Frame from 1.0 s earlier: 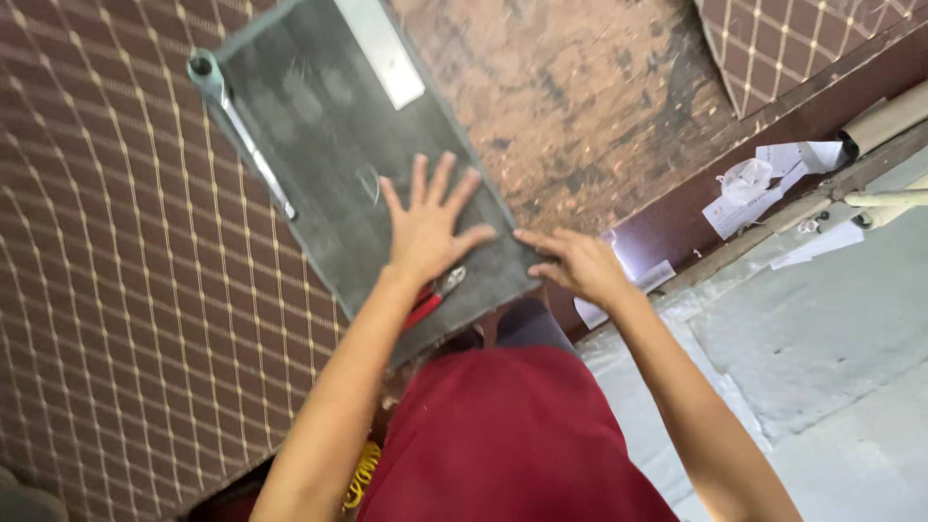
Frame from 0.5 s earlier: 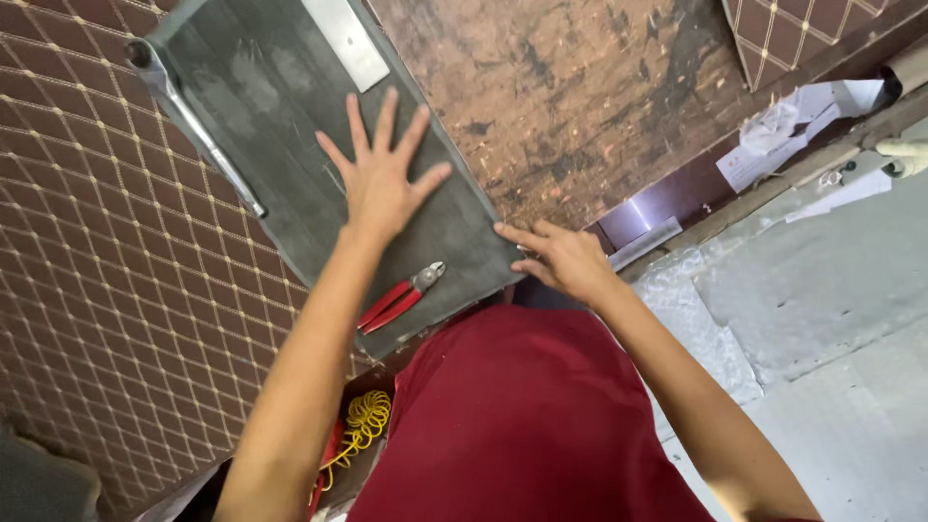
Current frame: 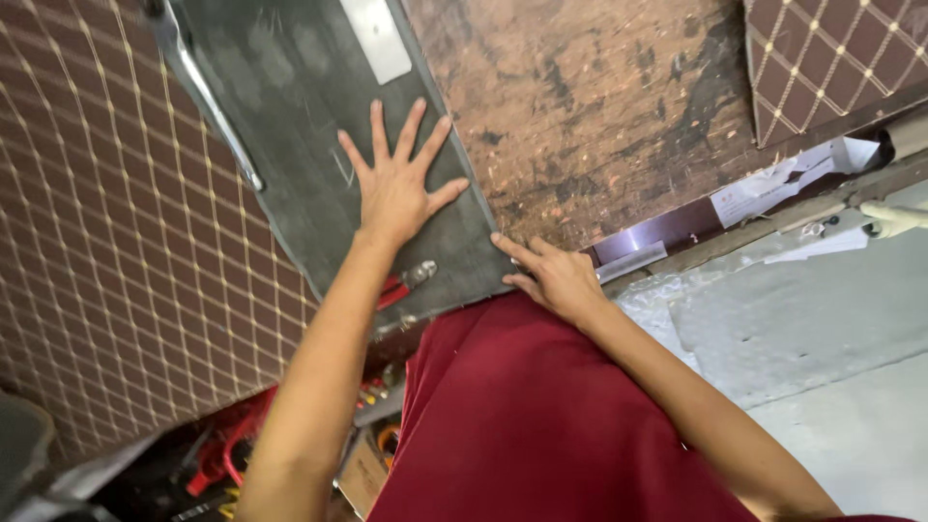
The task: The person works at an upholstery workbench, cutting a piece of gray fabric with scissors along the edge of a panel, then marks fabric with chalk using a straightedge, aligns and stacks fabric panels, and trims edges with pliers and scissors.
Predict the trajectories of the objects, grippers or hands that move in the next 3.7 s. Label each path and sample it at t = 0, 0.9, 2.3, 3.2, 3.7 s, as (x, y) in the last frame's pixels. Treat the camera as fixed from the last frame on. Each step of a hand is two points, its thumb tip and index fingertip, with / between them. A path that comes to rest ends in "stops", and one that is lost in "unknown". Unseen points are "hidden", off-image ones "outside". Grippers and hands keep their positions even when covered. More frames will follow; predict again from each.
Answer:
small white chalk piece: (515, 261) (526, 253) (507, 253) (398, 284) (434, 274)
left hand: (468, 187)/(447, 120) (354, 315)/(350, 316) (388, 338)/(381, 316) (393, 358)/(375, 328) (393, 358)/(378, 330)
right hand: (506, 281)/(496, 235) (515, 273)/(503, 227) (505, 271)/(482, 247) (403, 299)/(381, 276) (434, 288)/(417, 261)

